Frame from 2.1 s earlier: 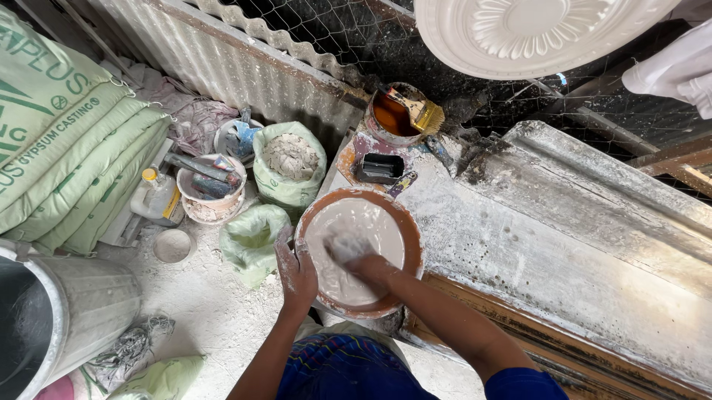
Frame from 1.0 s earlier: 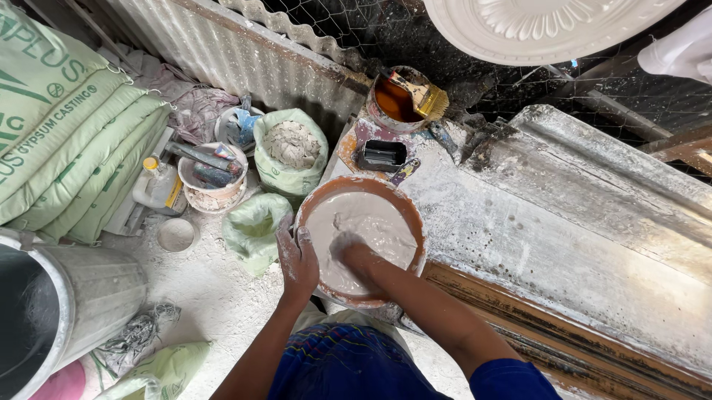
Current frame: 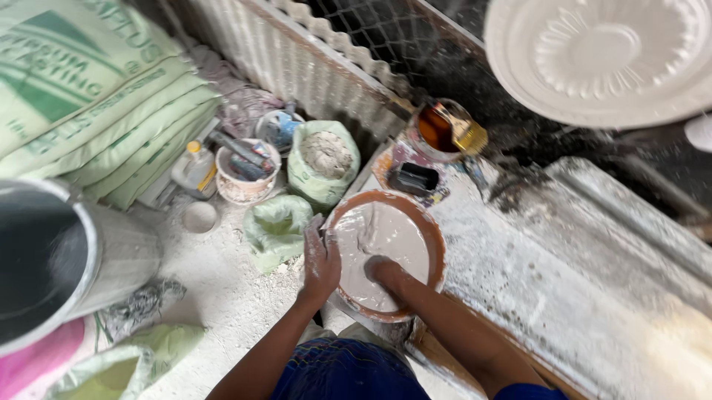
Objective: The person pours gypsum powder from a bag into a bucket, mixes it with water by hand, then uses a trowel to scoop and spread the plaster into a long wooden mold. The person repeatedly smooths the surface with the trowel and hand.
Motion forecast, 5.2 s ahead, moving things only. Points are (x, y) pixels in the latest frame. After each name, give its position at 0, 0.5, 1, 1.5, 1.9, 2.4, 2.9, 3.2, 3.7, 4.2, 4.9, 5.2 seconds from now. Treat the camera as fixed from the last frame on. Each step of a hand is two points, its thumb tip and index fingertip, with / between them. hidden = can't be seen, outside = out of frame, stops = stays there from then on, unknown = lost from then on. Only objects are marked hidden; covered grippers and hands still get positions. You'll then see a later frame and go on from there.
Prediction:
left hand: (333, 235)/(319, 217) (329, 244)/(302, 231) (325, 270)/(296, 265) (319, 280)/(289, 273) (319, 281)/(288, 272) (317, 279)/(287, 270) (317, 278)/(287, 268) (318, 278)/(288, 268) (315, 276)/(286, 268) (313, 276)/(286, 266) (312, 258)/(290, 240) (315, 241)/(294, 223)
right hand: (368, 273)/(371, 271) (367, 280)/(367, 273) (374, 282)/(372, 275) (365, 266)/(350, 256) (375, 268)/(380, 268) (354, 259)/(351, 246) (353, 288)/(354, 285) (353, 274)/(351, 264) (369, 271)/(371, 267) (352, 251)/(357, 250) (353, 276)/(330, 253) (362, 272)/(365, 267)

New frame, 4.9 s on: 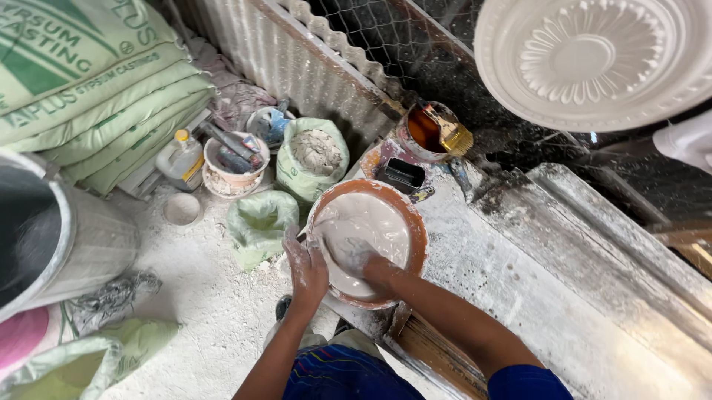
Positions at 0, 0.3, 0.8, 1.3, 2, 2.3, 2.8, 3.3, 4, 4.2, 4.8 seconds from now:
small black rectangular plastic scoop: (402, 176) (402, 176) (402, 176) (398, 172) (337, 149) (286, 200) (284, 197) (308, 189) stops
left hand: (313, 241)/(292, 224) (317, 224)/(296, 207) (311, 222)/(296, 207) (380, 157)/(374, 144) (328, 139)/(328, 136) (270, 197)/(270, 192) (273, 210)/(263, 200) (308, 206)/(280, 196) (310, 206)/(282, 194) stops
right hand: (349, 263)/(328, 240) (357, 261)/(359, 257) (346, 278)/(345, 276) (337, 279)/(339, 280) (359, 238)/(357, 237) (371, 276)/(371, 275) (362, 271)/(364, 274) (355, 275)/(365, 270) (334, 254)/(343, 248) (332, 266)/(341, 261) (379, 220)/(368, 229)

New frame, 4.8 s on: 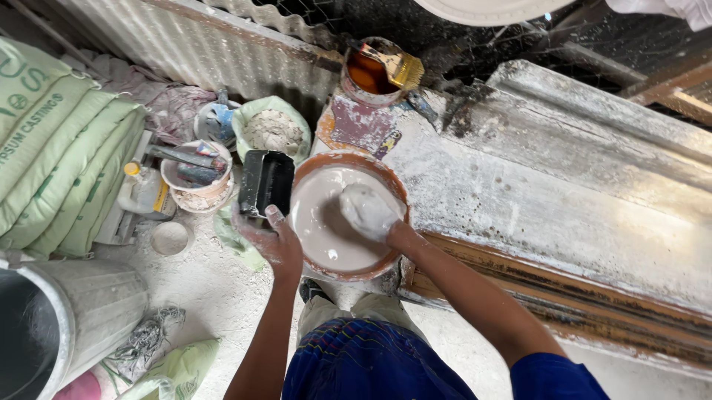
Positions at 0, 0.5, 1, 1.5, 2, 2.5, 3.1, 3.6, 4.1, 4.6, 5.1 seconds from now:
small black rectangular plastic scoop: (266, 184) (332, 189) (352, 209) (343, 202) (337, 201) (439, 202) (452, 226) (418, 222) (428, 219) (483, 215) (541, 232)
left hand: (271, 207)/(233, 203) (338, 218)/(336, 187) (358, 215)/(345, 195) (311, 197)/(308, 185) (303, 210)/(297, 194) (392, 206)/(388, 183) (426, 224)/(421, 210) (394, 224)/(378, 209) (400, 220)/(389, 203) (459, 214)/(452, 199) (518, 226)/(503, 208)
right hand: (352, 190)/(345, 203) (386, 205)/(376, 196) (509, 242)/(504, 235) (545, 274)/(540, 269) (551, 281)/(545, 275) (544, 280)/(539, 277) (563, 297)/(558, 295) (569, 302)/(566, 299) (562, 296)/(560, 292) (573, 295)/(569, 291) (622, 322)/(615, 317)

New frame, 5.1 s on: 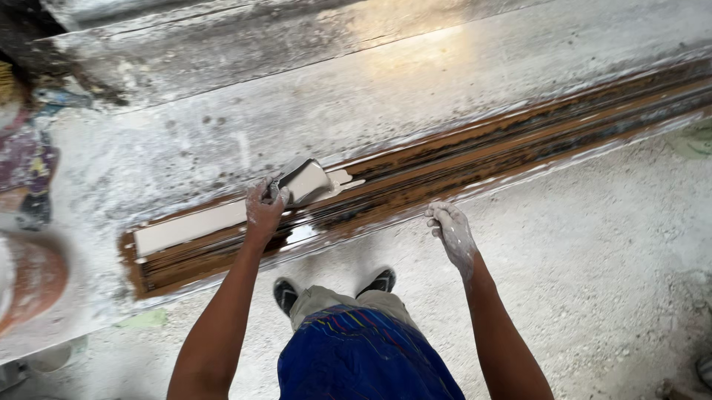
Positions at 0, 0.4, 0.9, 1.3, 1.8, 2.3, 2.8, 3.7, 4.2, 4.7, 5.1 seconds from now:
small black rectangular plastic scoop: (303, 183) (402, 133) (550, 107) (620, 90) (659, 77) outside outside outside outside (648, 79) (583, 102)
left hand: (287, 189)/(272, 176) (389, 136)/(373, 123) (540, 111)/(527, 102) (615, 98)/(608, 84) (658, 83)/(648, 72) outside outside outside outside (655, 89)/(653, 77) (588, 103)/(581, 95)
right hand: (436, 210)/(431, 209) (527, 169)/(520, 167) (659, 130)/(650, 130) (694, 110)/(687, 111) outside outside outside outside outside (666, 66)/(658, 63) (605, 103)/(599, 85)

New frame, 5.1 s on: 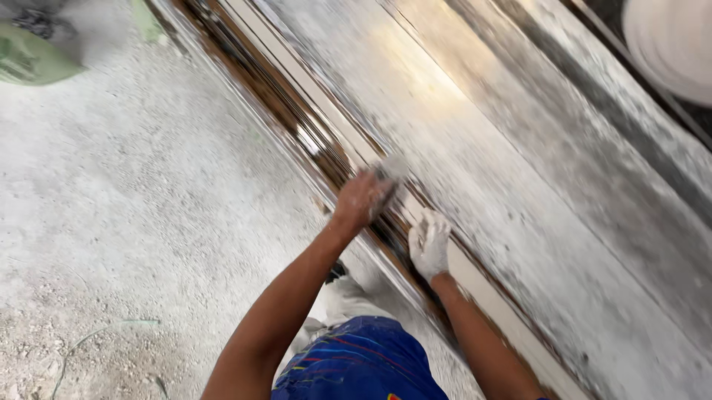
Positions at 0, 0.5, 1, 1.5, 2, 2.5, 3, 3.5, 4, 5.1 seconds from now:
small black rectangular plastic scoop: (386, 179) (294, 57) outside outside outside outside outside outside outside outside
left hand: (389, 187)/(390, 170) (298, 84)/(293, 58) outside outside outside outside outside outside outside outside
right hand: (413, 230)/(425, 210) (351, 141)/(359, 123) (293, 49)/(294, 50) outside (202, 1)/outside (199, 12)/(204, 7) (215, 38)/(221, 32) (222, 57)/(229, 54) (218, 40)/(224, 39) (271, 91)/(279, 91)

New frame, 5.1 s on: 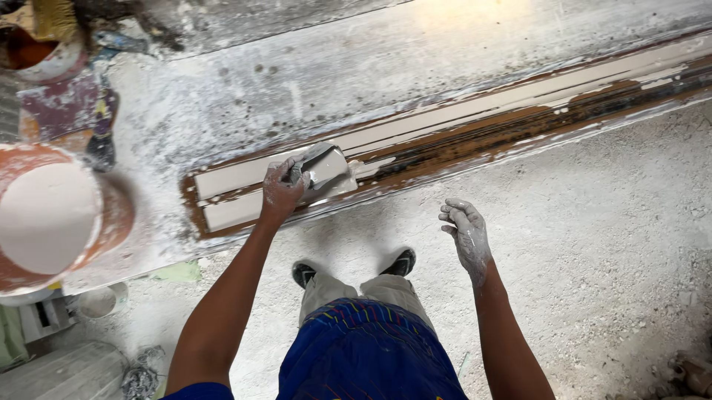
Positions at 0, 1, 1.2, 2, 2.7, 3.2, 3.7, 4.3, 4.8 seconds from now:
small black rectangular plastic scoop: (323, 172) (573, 127) (609, 126) outside outside outside outside outside (688, 140)
left hand: (309, 175)/(301, 156) (558, 133)/(560, 113) (597, 136)/(597, 118) outside outside outside outside outside (685, 146)/(700, 130)
right hand: (451, 210)/(448, 202) (665, 178)/(652, 171) (700, 179)/(686, 172) outside outside outside outside outside outside

